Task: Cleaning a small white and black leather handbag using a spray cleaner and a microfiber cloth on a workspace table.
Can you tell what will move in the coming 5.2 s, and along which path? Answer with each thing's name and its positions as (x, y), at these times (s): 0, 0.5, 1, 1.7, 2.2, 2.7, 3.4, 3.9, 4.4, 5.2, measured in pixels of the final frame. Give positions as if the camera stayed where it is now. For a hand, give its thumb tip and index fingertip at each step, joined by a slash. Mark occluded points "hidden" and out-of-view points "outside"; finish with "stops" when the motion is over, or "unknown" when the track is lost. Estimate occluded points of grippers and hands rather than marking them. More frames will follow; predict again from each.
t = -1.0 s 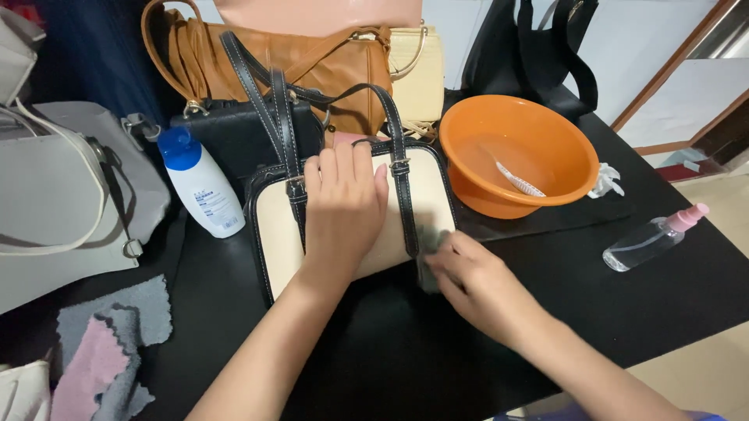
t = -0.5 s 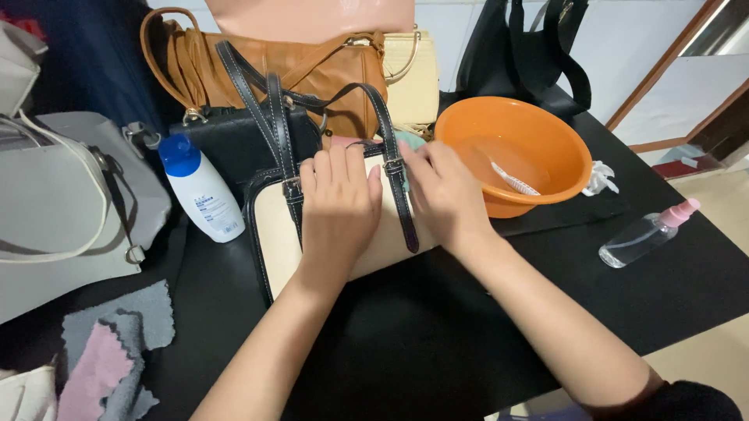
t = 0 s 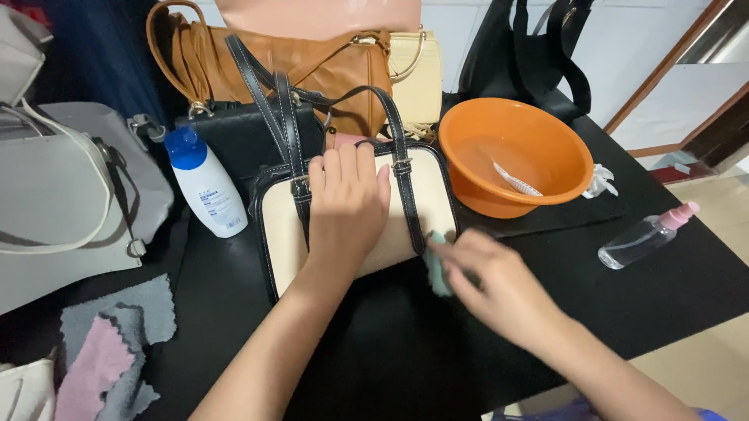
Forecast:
green microfiber cloth: (438, 264) (426, 164) (443, 232) (428, 226) (422, 207) (415, 238) (404, 263) (343, 170) (336, 206) (338, 261)
left hand: (382, 165)/(364, 166) (380, 163)/(362, 160) (385, 176)/(362, 161) (422, 182)/(364, 152) (414, 154)/(366, 158) (411, 152)/(371, 156) (385, 220)/(389, 143) (292, 241)/(319, 185) (302, 190)/(301, 199) (290, 190)/(302, 189)
right hand: (448, 263)/(428, 240) (422, 202)/(414, 161) (456, 239)/(438, 210) (442, 241)/(427, 226) (410, 221)/(410, 200) (411, 242)/(410, 223) (411, 263)/(391, 231) (375, 190)/(354, 171) (341, 236)/(316, 224) (372, 248)/(346, 243)

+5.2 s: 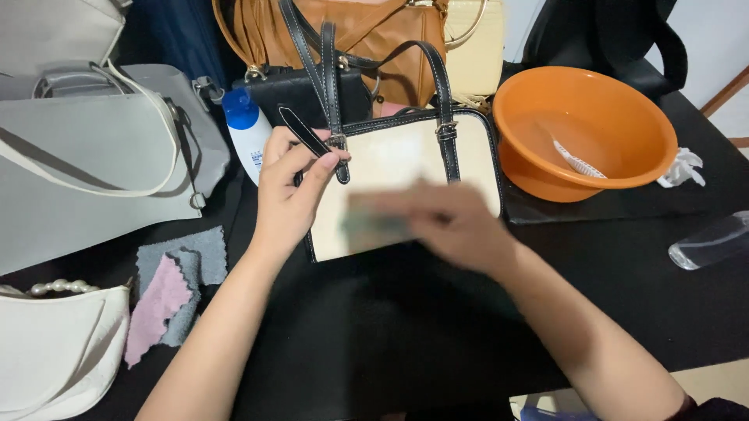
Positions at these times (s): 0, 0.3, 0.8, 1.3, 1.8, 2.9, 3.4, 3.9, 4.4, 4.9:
green microfiber cloth: (372, 225) (397, 134) (340, 234) (394, 135) (348, 266) (375, 322) (658, 94) outside (662, 198) (662, 198)
left hand: (331, 152)/(343, 151) (331, 155)/(341, 154) (329, 153)/(333, 146) (325, 152)/(329, 141) (326, 152)/(328, 140) (334, 155)/(335, 157) (362, 197)/(374, 191) (362, 185)/(376, 154) (356, 187)/(372, 157) (350, 189)/(349, 135)
right hand: (408, 216)/(381, 207) (407, 167)/(383, 147) (339, 280)/(318, 265) (412, 173)/(388, 153) (383, 247)/(363, 247) (372, 283)/(347, 295) (620, 105)/(620, 62) outside (694, 160)/(697, 135) (560, 153)/(601, 172)

